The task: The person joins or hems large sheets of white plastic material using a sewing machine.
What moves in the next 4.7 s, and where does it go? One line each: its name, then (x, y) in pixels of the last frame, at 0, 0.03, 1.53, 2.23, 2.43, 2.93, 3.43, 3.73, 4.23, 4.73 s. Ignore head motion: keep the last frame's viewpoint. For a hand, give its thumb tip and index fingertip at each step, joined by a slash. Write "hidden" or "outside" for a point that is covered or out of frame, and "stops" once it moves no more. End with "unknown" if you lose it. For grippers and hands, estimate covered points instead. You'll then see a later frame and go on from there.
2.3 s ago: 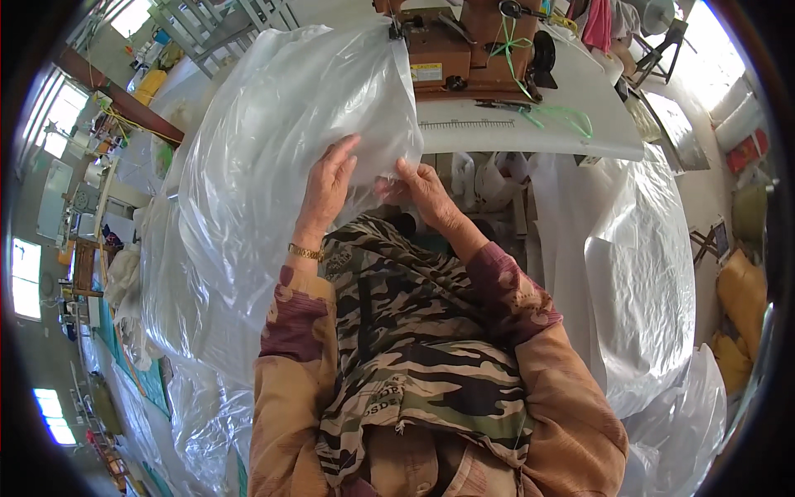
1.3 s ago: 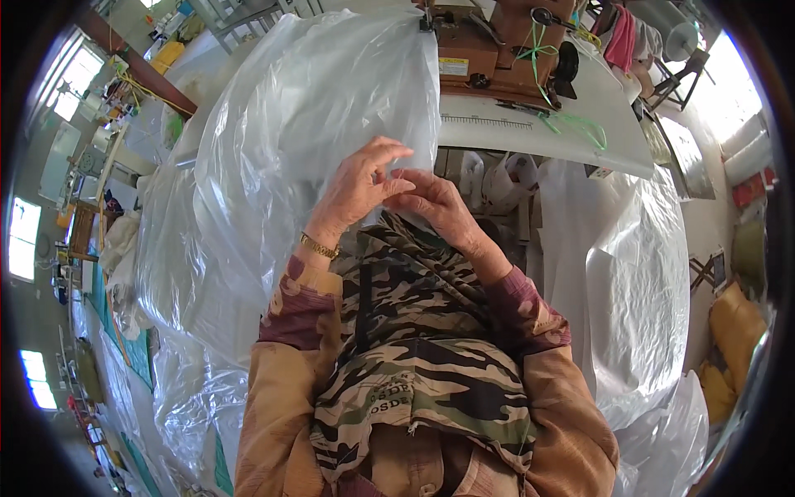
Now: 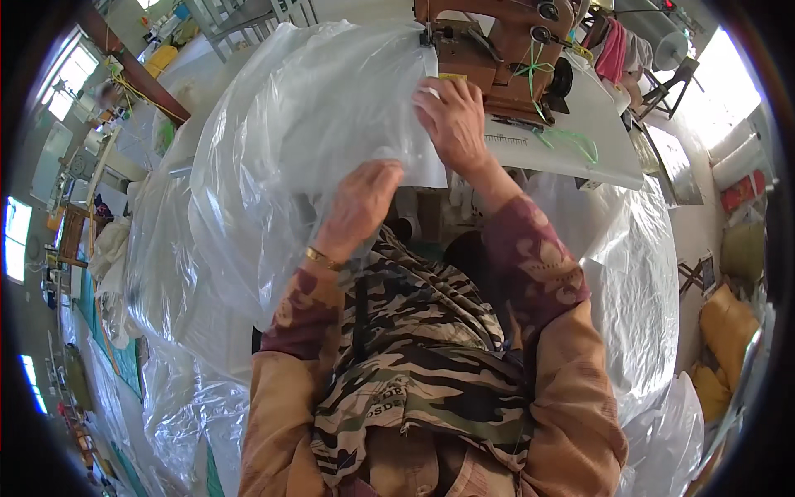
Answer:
left hand: (392, 175)/(393, 168) (398, 179)/(399, 173) (423, 202)/(419, 168) (214, 207)/(207, 176) (270, 224)/(262, 186) (425, 170)/(440, 170) (440, 169)/(444, 168) (442, 169)/(440, 166) (447, 188)/(444, 185) (431, 187)/(437, 174)
right hand: (415, 115)/(412, 102) (420, 120)/(420, 107) (445, 172)/(442, 193) (449, 173)/(447, 197) (445, 174)/(443, 197) (447, 174)/(453, 192) (451, 185)/(457, 189) (446, 194)/(451, 190) (439, 157)/(439, 174) (436, 161)/(427, 173)

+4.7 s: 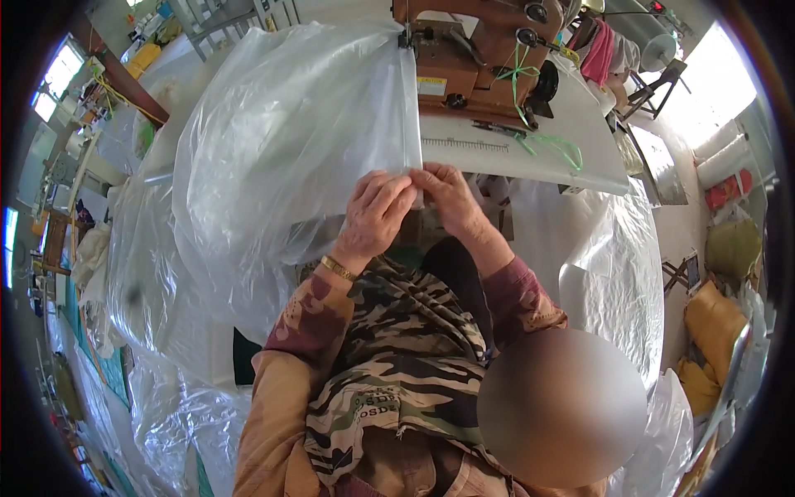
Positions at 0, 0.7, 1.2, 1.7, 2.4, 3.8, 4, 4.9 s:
translucent plastic sheet: (298, 143) (296, 99) (290, 96) (284, 95) (268, 111) (259, 138) (258, 137) (257, 128)
black thread snips with green cord: (499, 129) (499, 129) (499, 129) (499, 129) (499, 129) (403, 37) (393, 40) (502, 129)
left hand: (407, 199)/(414, 185) (396, 171)/(401, 165) (399, 104)/(402, 102) (381, 85)/(381, 55) (333, 94)/(335, 85) (315, 89)/(312, 82) (317, 89)/(314, 81) (327, 105)/(324, 91)
right hand: (412, 170)/(403, 183) (417, 98)/(408, 72) (412, 96)/(406, 70) (408, 90)/(404, 63) (423, 93)/(428, 75) (404, 59)/(404, 51) (405, 58)/(404, 60) (395, 166)/(396, 149)

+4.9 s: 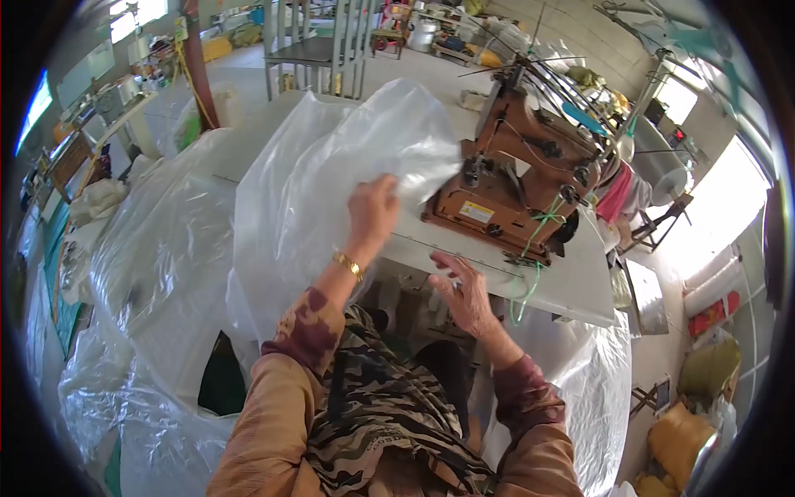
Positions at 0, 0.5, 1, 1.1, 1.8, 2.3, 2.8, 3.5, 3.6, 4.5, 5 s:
translucent plastic sheet: (325, 193) (399, 237) (381, 244) (371, 241) (316, 267) (342, 274) (344, 276) (319, 271) (322, 274) (368, 270) (368, 270)
opaque white plastic sheet: (584, 398) (584, 398) (584, 398) (584, 398) (584, 398) (584, 398) (584, 398) (570, 368) (570, 382) (616, 427) (590, 416)
left hand: (392, 199)/(393, 186) (322, 262)/(295, 217) (177, 233)/(182, 212) (139, 232)/(140, 210) (331, 207)/(328, 183) (315, 193)/(307, 179) (320, 197)/(310, 185) (349, 211)/(341, 195) (348, 211)/(339, 192) (483, 358)/(494, 359) (497, 338)/(501, 339)
right hand: (437, 274)/(440, 259) (498, 288)/(494, 277) (582, 291)/(574, 263) (610, 290)/(599, 263) (471, 244)/(466, 247) (511, 338)/(521, 330) (539, 382)/(537, 394) (621, 374)/(617, 377) (639, 376)/(638, 374) (423, 432)/(426, 411) (413, 433)/(411, 413)

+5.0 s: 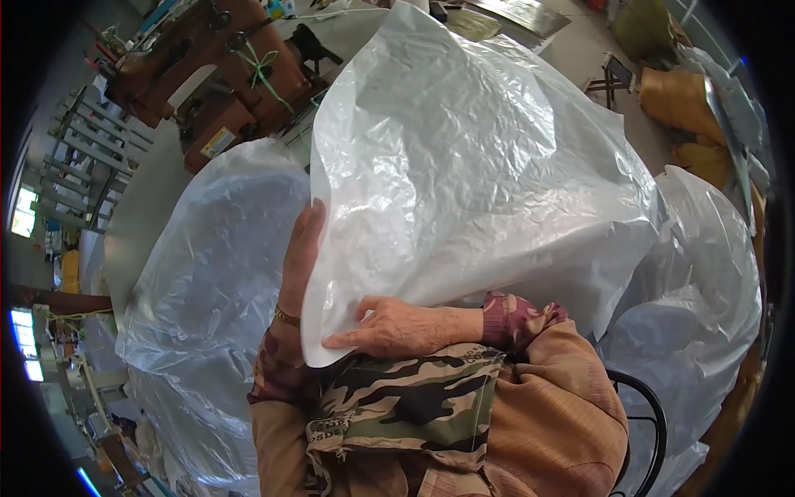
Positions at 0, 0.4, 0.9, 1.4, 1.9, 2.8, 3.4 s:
opaque white plastic sheet: (472, 186) (444, 191) (455, 178) (500, 167) (577, 142) (519, 170) outside
left hand: (320, 207)/(341, 195) (334, 212)/(338, 193) (334, 208)/(332, 180) (281, 203)/(325, 174) (383, 182)/(383, 154) (411, 190)/(407, 136) (421, 248)/(372, 157)
right hand: (361, 352)/(328, 344) (381, 323)/(349, 310) (422, 281)/(402, 278) (414, 352)/(385, 335) (450, 226)/(431, 217) (664, 202)/(654, 190) (390, 429)/(361, 358)

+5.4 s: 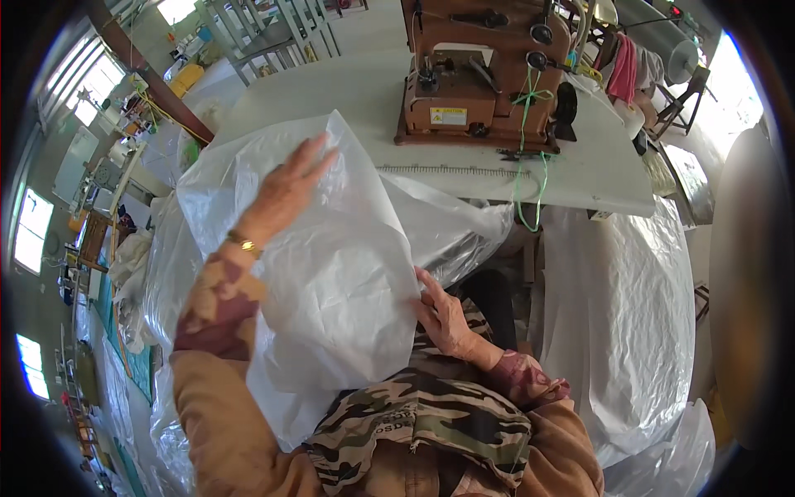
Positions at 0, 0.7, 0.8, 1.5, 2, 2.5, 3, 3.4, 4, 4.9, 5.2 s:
translucent plastic sheet: (441, 224) (442, 223) (443, 221) (445, 216) (460, 216) (478, 224) (452, 243) (458, 240) (465, 235) hidden hidden
opaque white plastic sheet: (329, 273) (328, 255) (329, 255) (330, 259) (321, 248) (324, 260) (339, 275) (357, 271) (358, 268) (367, 275) (367, 279)
left hand: (305, 188)/(332, 153) (335, 180)/(338, 153) (333, 179)/(337, 152) (357, 219)/(366, 178) (345, 181)/(343, 177) (463, 187)/(452, 187) (474, 205)/(469, 169) (465, 173)/(460, 140) (421, 184)/(409, 172) (430, 177)/(412, 173) (431, 179)/(412, 178)
right hand: (417, 304)/(425, 265) (462, 208)/(473, 198) (463, 207)/(475, 200) (468, 187)/(481, 190) (475, 178)/(495, 181) (440, 127)/(444, 141) (447, 187)/(437, 179) (436, 190)/(437, 176) (456, 183)/(446, 166) (466, 175)/(465, 169) (454, 178)/(455, 164)

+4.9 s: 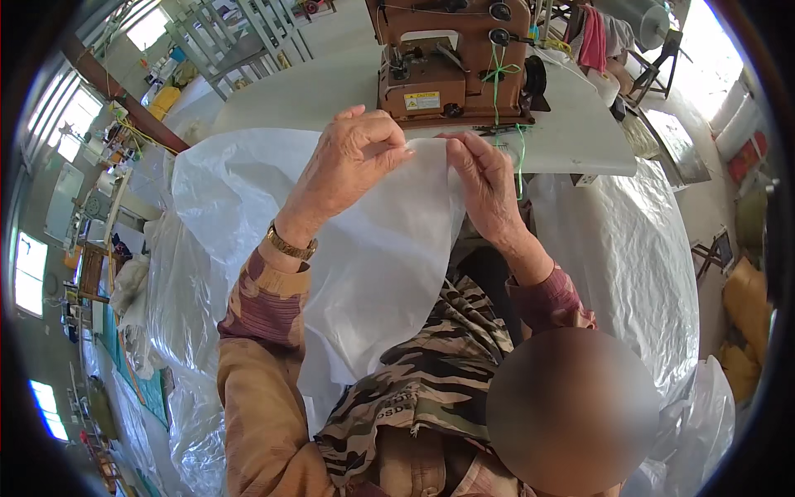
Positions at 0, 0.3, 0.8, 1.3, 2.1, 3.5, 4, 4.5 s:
translucent plastic sheet: hidden hidden hidden hidden hidden (425, 209) (416, 193) (415, 179)
opaque white plastic sheet: (360, 255) (360, 257) (354, 254) (344, 244) (348, 247) (348, 209) (350, 201) (349, 191)
left hand: (408, 154)/(391, 153) (410, 156)/(391, 157) (390, 154)/(370, 148) (362, 151)/(333, 134) (415, 130)/(398, 143) (404, 88)/(390, 101) (398, 85)/(381, 96) (398, 84)/(390, 98)
right hand: (442, 148)/(441, 144) (430, 152)/(431, 140) (448, 143)/(445, 135) (451, 129)/(453, 116) (421, 160)/(418, 160) (403, 107)/(396, 126) (404, 117)/(408, 83) (422, 106)/(414, 88)

